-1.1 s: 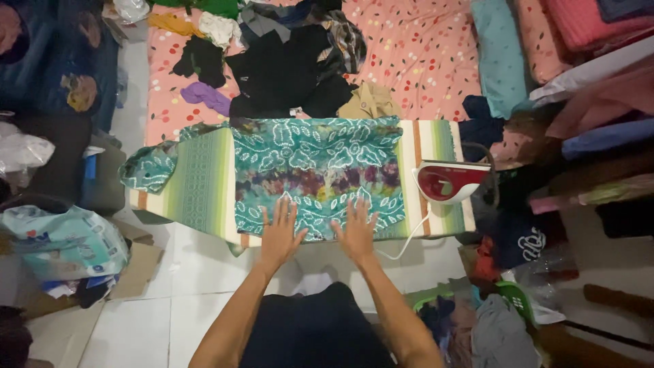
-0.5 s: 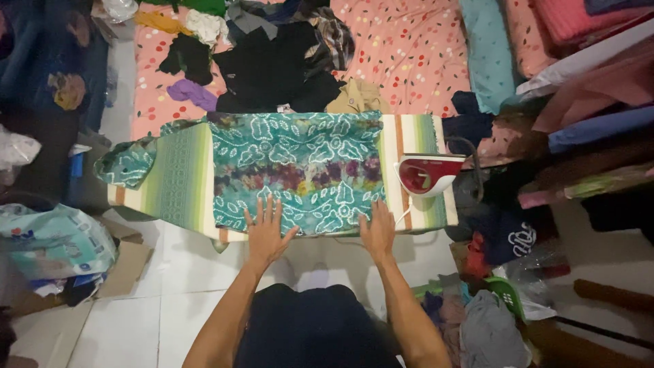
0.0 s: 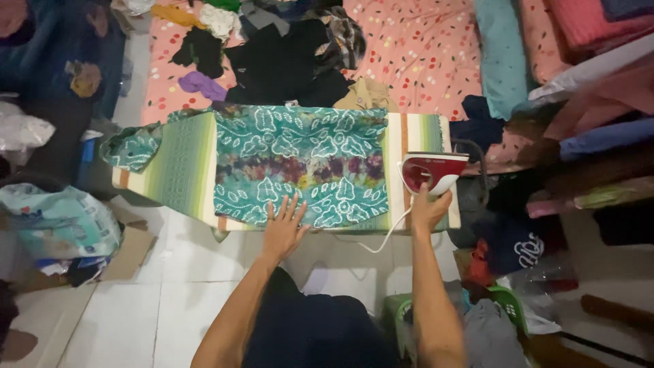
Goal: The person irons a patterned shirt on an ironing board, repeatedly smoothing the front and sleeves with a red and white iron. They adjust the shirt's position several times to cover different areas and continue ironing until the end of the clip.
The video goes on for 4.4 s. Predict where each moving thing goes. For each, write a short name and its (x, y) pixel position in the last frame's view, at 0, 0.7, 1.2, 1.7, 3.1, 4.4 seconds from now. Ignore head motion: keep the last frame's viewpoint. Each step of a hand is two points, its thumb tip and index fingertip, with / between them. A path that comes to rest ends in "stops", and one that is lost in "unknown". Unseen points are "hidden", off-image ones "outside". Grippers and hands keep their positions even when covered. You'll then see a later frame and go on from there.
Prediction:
red and white iron: (432, 173) (373, 195) (332, 206) (328, 199) (321, 198) (322, 207)
left hand: (310, 225)/(307, 202) (308, 221)/(303, 197) (306, 219)/(301, 193) (305, 216)/(300, 192) (304, 208)/(299, 184) (302, 206)/(298, 183)
right hand: (422, 183)/(443, 185) (368, 194)/(381, 193) (327, 197)/(334, 211) (323, 186)/(335, 170) (315, 186)/(326, 168) (316, 196)/(327, 180)

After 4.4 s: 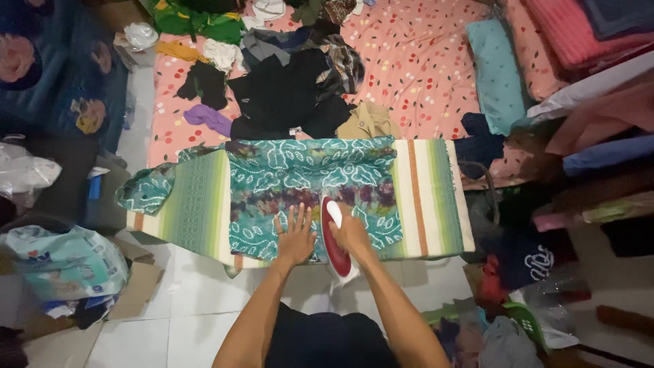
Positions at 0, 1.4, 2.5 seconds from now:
red and white iron: (337, 236) (355, 225) (379, 214)
left hand: (314, 233)/(309, 210) (319, 237)/(310, 212) (340, 230)/(337, 206)
right hand: (330, 224)/(338, 207) (345, 212)/(356, 196) (378, 199)/(390, 189)

